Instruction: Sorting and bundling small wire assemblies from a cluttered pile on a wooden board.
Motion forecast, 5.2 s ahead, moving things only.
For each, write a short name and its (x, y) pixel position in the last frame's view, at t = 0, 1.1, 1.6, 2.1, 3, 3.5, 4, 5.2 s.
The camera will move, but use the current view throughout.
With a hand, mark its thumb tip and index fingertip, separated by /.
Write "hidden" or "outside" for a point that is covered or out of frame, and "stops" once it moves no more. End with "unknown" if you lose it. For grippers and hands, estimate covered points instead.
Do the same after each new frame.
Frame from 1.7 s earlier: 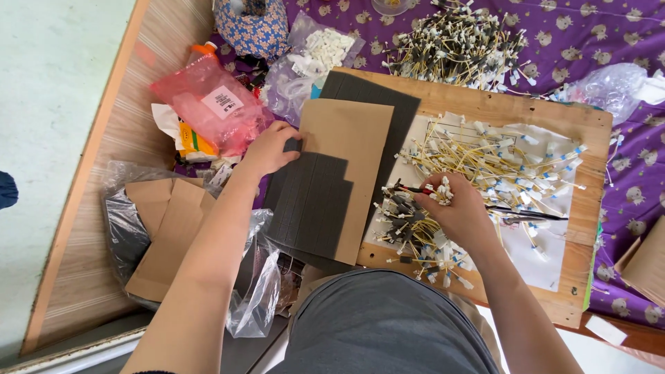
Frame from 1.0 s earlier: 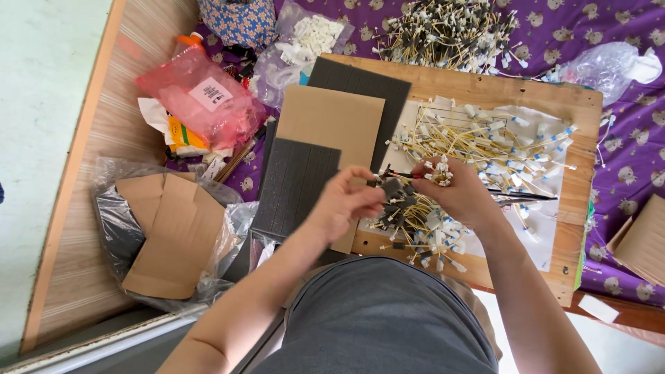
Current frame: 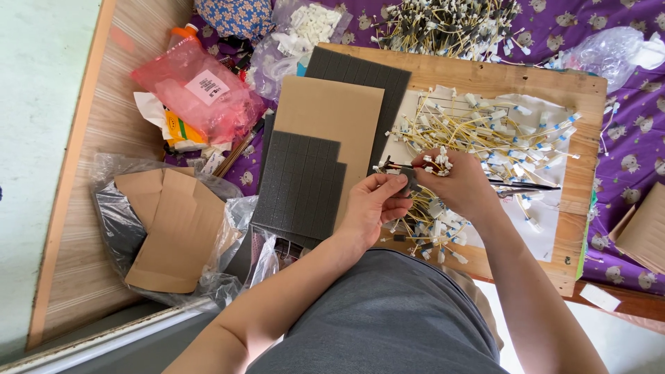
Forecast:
bunch of yellow wires with white connectors: (439, 164) (464, 182) (463, 189) (455, 180) (422, 201) (429, 171) (443, 157) (440, 158)
left hand: (405, 178)/(400, 182) (366, 147)/(412, 169) (400, 172)/(408, 165) (411, 200)/(413, 154) (436, 195)/(439, 188) (406, 166)/(405, 155) (387, 160)/(386, 155) (346, 158)/(330, 155)
right hand: (414, 176)/(414, 166) (420, 185)/(426, 181) (420, 184)/(423, 182) (417, 188)/(418, 187) (404, 226)/(405, 219) (418, 180)/(404, 184) (413, 169)/(420, 167) (416, 177)/(422, 168)

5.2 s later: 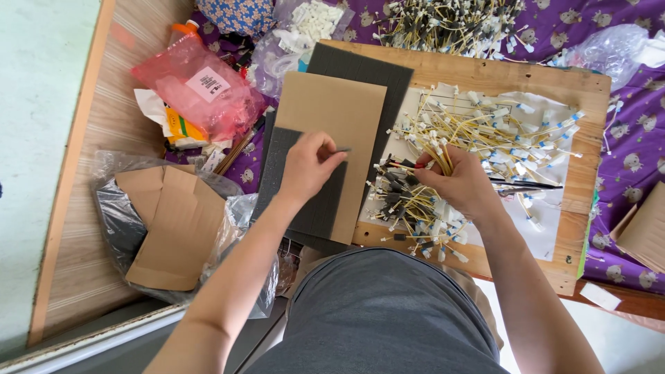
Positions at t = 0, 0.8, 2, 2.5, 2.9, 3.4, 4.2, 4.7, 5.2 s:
bunch of yellow wires with white connectors: (441, 156) (437, 157) (457, 162) (450, 165) (452, 167) (484, 163) (410, 160) (430, 160) (428, 156)
small dark gray foam pad: (341, 151) (404, 177) (412, 172) (408, 167) (407, 180) (408, 183) hidden hidden hidden
small dark gray foam pad: (323, 148) (323, 148) (323, 148) (323, 148) (323, 148) (323, 148) (322, 147) (321, 147) (366, 165)
yellow wire with white connectors: hidden hidden (400, 167) (398, 169) (397, 179) (394, 186) hidden hidden hidden
left hand: (346, 156)/(330, 153) (401, 174)/(395, 178) (414, 183)/(413, 153) (382, 151)/(400, 140) (412, 189)/(409, 152) (399, 189)/(400, 180) (334, 147)/(340, 138) (320, 158)/(326, 143) (363, 163)/(353, 158)
right hand: (416, 175)/(422, 166) (414, 175)/(416, 166) (422, 172)/(428, 172) (422, 177)/(425, 179) (419, 184)/(421, 186) (474, 147)/(459, 153) (399, 170)/(403, 165) (410, 175)/(413, 164) (410, 171)/(412, 167)

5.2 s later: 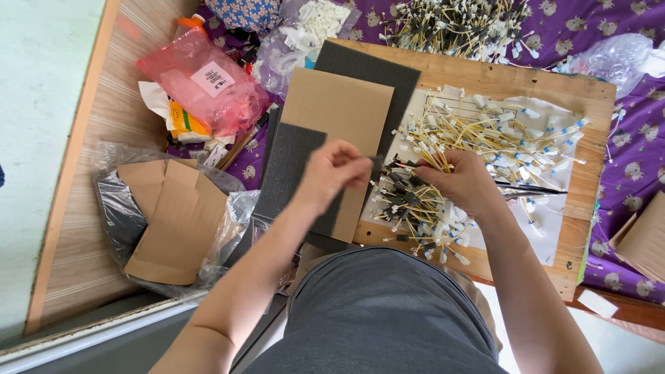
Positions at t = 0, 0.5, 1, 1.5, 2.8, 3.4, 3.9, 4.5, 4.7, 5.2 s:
bunch of yellow wires with white connectors: (436, 158) (437, 159) (437, 158) (453, 164) (510, 155) (455, 151) (433, 159) (442, 161) stops
small dark gray foam pad: (374, 164) (410, 175) (412, 176) (418, 169) (420, 185) hidden hidden hidden hidden hidden
small dark gray foam pad: (344, 170) (344, 170) (344, 170) (344, 170) (344, 170) hidden hidden (343, 171) (344, 165) (409, 174)
left hand: (371, 163)/(361, 157) (404, 180)/(398, 180) (406, 169)/(399, 184) (390, 148)/(421, 164) (410, 200)/(413, 188) (398, 152)/(396, 154) (390, 157)/(389, 163) (347, 181)/(339, 171) (356, 173)/(339, 163) (404, 181)/(401, 180)
right hand: (417, 172)/(420, 168) (419, 171)/(418, 165) (421, 174)/(429, 164) (431, 182)/(432, 176) (487, 145)/(474, 138) (432, 146)/(432, 163) (415, 169)/(425, 164) (423, 172)/(432, 165) (427, 174)/(433, 169) (425, 174)/(427, 167)

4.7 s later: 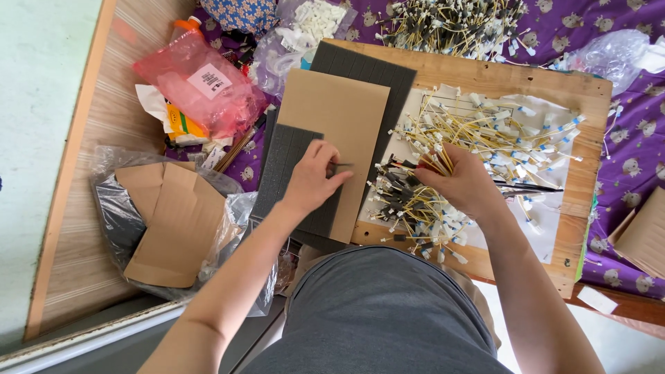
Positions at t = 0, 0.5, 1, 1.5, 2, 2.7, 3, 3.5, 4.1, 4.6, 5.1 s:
bunch of yellow wires with white connectors: (437, 160) (435, 160) (435, 161) (457, 159) (463, 165) (459, 172) (456, 172) (467, 176) (430, 176) (420, 161) (426, 161)
small dark gray foam pad: (339, 166) (403, 174) (405, 175) (412, 159) (415, 176) (412, 173) (411, 182) (402, 177) hidden hidden hidden
yellow wire with white connectors: hidden hidden hidden (409, 163) (403, 171) (403, 169) (400, 176) (391, 178) hidden hidden hidden
left hand: (350, 174)/(333, 164) (398, 181)/(395, 180) (407, 171)/(400, 178) (387, 154)/(417, 169) (415, 189)/(414, 166) (390, 155)/(405, 138) (414, 194)/(414, 138) (406, 184)/(416, 152) (414, 168)/(416, 167) (380, 157)/(384, 158) (325, 178)/(334, 162)
right hand: (421, 173)/(427, 168) (420, 173)/(422, 167) (420, 179)/(419, 169) (422, 170)/(428, 165) (427, 176)/(432, 172) (429, 182)/(436, 180) (427, 184)/(433, 186) (438, 168)/(422, 174) (410, 183)/(410, 193) (398, 169)/(404, 165) (409, 171)/(413, 164)

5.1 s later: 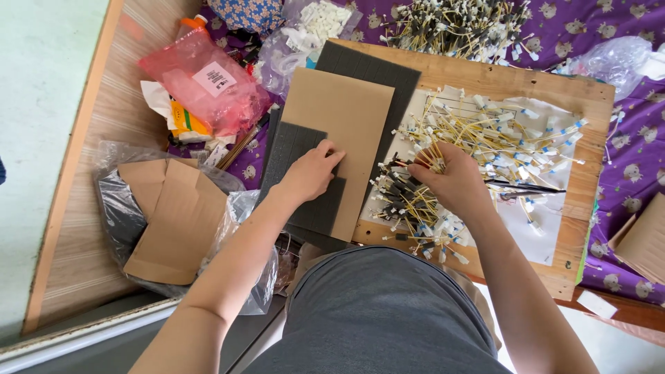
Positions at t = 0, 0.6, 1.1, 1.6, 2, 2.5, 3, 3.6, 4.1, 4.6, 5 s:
bunch of yellow wires with white connectors: (431, 159) (437, 158) (437, 159) (435, 158) (452, 160) (455, 163) (453, 164) (452, 169) (431, 153) (431, 154) (439, 148)
small dark gray foam pad: (334, 164) (375, 164) (409, 175) (410, 173) (411, 159) (415, 162) (415, 173) hidden hidden hidden hidden
left hand: (329, 175)/(339, 159) (372, 165)/(362, 161) (400, 173)/(396, 175) (407, 170)/(401, 187) (384, 143)/(415, 159) (391, 148)/(409, 143) (421, 178)/(421, 142) (417, 169)/(416, 160) (397, 145)/(394, 150) (393, 143)/(388, 154) (390, 142)/(386, 153)
right hand: (414, 169)/(419, 161) (420, 173)/(421, 163) (419, 167)/(423, 159) (418, 161)/(428, 166) (426, 172)/(435, 171) (429, 171)/(433, 169) (426, 175)/(425, 181) (433, 170)/(427, 187) (409, 161)/(412, 155) (408, 164)/(413, 144) (411, 152)/(420, 142)

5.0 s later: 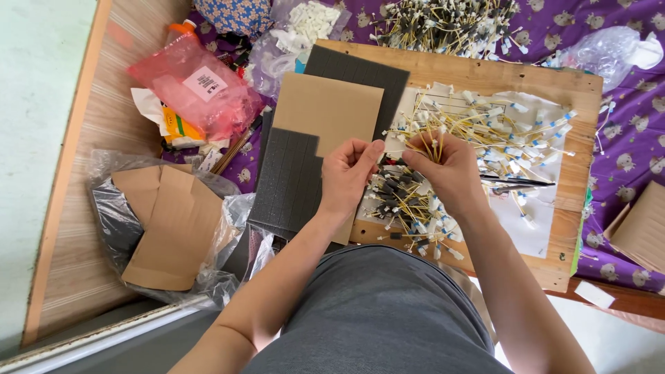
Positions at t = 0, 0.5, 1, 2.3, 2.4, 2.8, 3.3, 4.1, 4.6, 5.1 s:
bunch of yellow wires with white connectors: (430, 148) (424, 164) (422, 167) (430, 164) (428, 164) (429, 163) (427, 165) (452, 163) (453, 164) (447, 168)
small dark gray foam pad: (313, 145) (313, 145) (311, 150) (397, 178) (397, 178) (397, 179) (401, 180) (407, 178) (406, 168) (401, 178)
left hand: (381, 143)/(378, 155) (368, 148)/(369, 163) (310, 160)/(313, 147) (400, 171)/(394, 176) (399, 173)/(393, 179) (399, 172)/(394, 179) (403, 165)/(397, 179) (404, 186)/(411, 157) (392, 165)/(396, 129) (403, 184)/(399, 148)
right hand: (403, 153)/(411, 142) (407, 172)/(416, 167) (410, 173)/(415, 162) (415, 174)/(412, 159) (415, 173)/(413, 160) (412, 173)/(413, 160) (414, 170)/(416, 163) (424, 174)/(429, 167) (422, 176)/(424, 170) (417, 173)/(412, 178)

